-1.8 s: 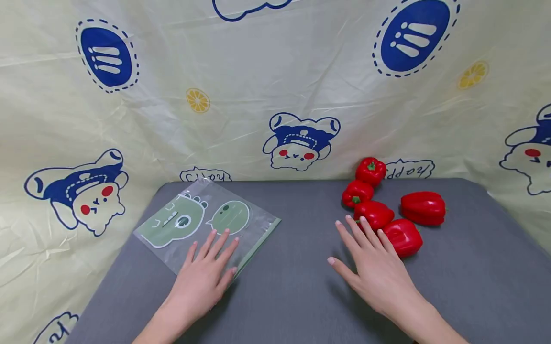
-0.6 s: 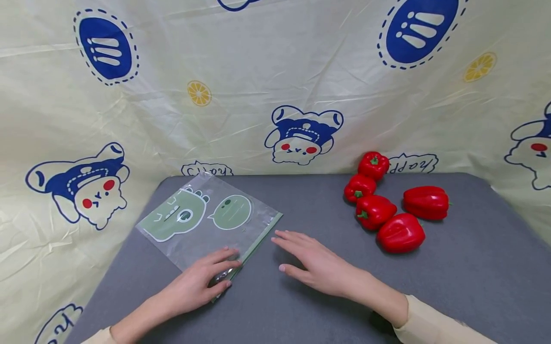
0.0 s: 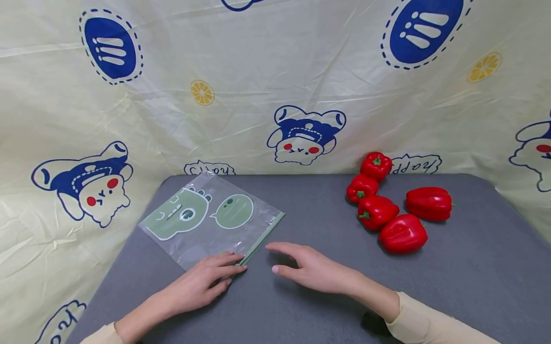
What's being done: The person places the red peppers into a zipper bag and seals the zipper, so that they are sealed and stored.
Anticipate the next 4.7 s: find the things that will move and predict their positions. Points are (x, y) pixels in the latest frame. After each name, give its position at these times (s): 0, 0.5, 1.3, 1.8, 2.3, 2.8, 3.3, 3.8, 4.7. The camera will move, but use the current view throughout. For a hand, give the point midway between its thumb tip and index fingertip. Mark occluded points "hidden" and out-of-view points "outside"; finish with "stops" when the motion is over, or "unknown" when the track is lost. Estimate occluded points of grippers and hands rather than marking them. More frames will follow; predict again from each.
clear zipper bag with green dinosaur print: (211, 225) (212, 222) (209, 215) (208, 214) (211, 209) stops
left hand: (249, 273) (246, 264) (237, 247) (230, 239) (222, 228) stops
right hand: (279, 257) (271, 262) (255, 240) (253, 233) (253, 235) (255, 236) (256, 239) (255, 240) (298, 236)

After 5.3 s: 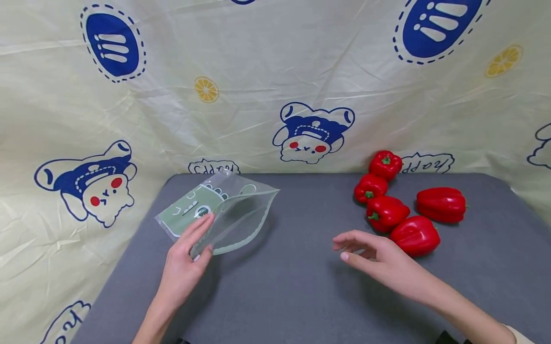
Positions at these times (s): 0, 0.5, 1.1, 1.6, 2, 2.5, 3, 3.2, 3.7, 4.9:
red bell pepper: (414, 236) (414, 236) (414, 236) (412, 240) (405, 246) (384, 250) (352, 246) (343, 247) (313, 243) (256, 228)
right hand: (345, 248) (395, 240) (423, 228) (422, 237) (417, 244) (398, 248) (369, 242) (360, 242) (331, 237) (274, 225)

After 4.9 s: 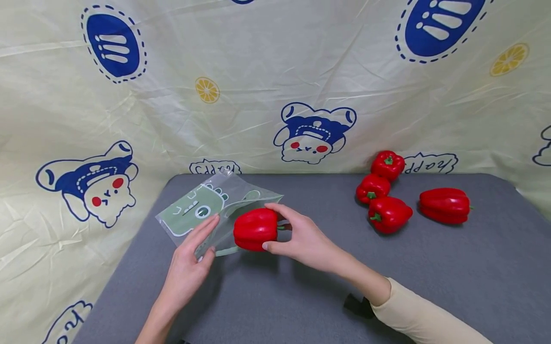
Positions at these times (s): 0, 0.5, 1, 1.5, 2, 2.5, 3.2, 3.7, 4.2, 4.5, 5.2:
clear zipper bag with green dinosaur print: (216, 209) (215, 210) (209, 211) stops
red bell pepper: (257, 229) (239, 232) (238, 234) (235, 227) (240, 221) (241, 224) stops
right hand: (274, 225) (255, 229) (253, 232) (251, 225) (257, 222) (260, 225) (284, 230) (328, 224) (368, 214) (385, 208) (390, 209)

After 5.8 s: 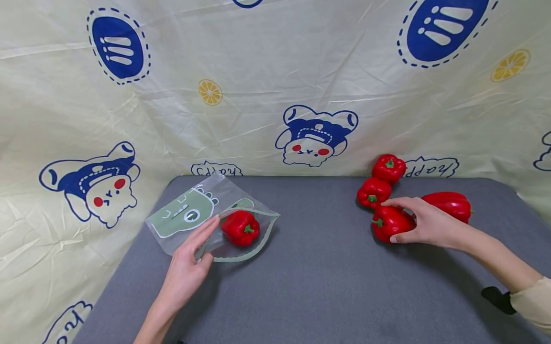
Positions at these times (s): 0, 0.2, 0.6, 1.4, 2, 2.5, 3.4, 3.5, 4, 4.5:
red bell pepper: (393, 224) (390, 226) (371, 229) (323, 239) (280, 245) (248, 246) (230, 241) (228, 241) (224, 226) (222, 224)
left hand: (225, 235) (224, 234) (225, 234) (225, 234) (226, 234) (229, 235) (236, 239) stops
right hand: (393, 221) (392, 223) (377, 228) (334, 240) (296, 245) (265, 244) (241, 235) (240, 234) (238, 225) (238, 225)

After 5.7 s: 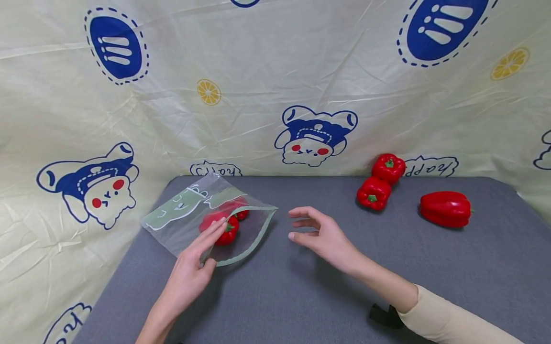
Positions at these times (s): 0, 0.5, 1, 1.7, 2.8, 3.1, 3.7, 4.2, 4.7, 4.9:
long red bell pepper: (445, 208) (445, 208) (445, 208) (445, 208) (443, 213) (436, 212) (392, 219) (357, 227) (327, 232) (315, 232)
right hand: (299, 223) (347, 220) (402, 218) (449, 209) (451, 209) (445, 210) (404, 217) (371, 222) (343, 226) (332, 227)

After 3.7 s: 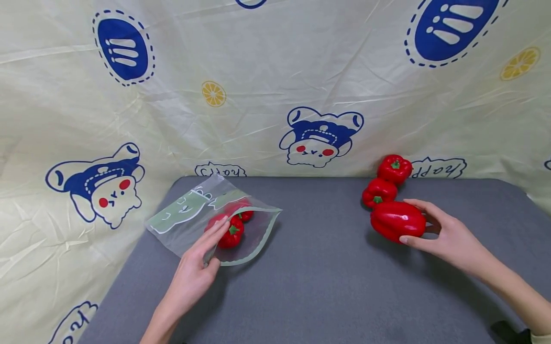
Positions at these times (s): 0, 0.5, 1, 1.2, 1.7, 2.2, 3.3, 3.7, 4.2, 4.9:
long red bell pepper: (399, 222) (363, 229) (333, 234) (321, 234) (293, 236) (267, 239) (238, 237) (234, 235) (225, 233) (222, 233)
right hand: (411, 219) (377, 224) (349, 228) (337, 229) (308, 231) (282, 233) (255, 233) (249, 232) (238, 230) (236, 229)

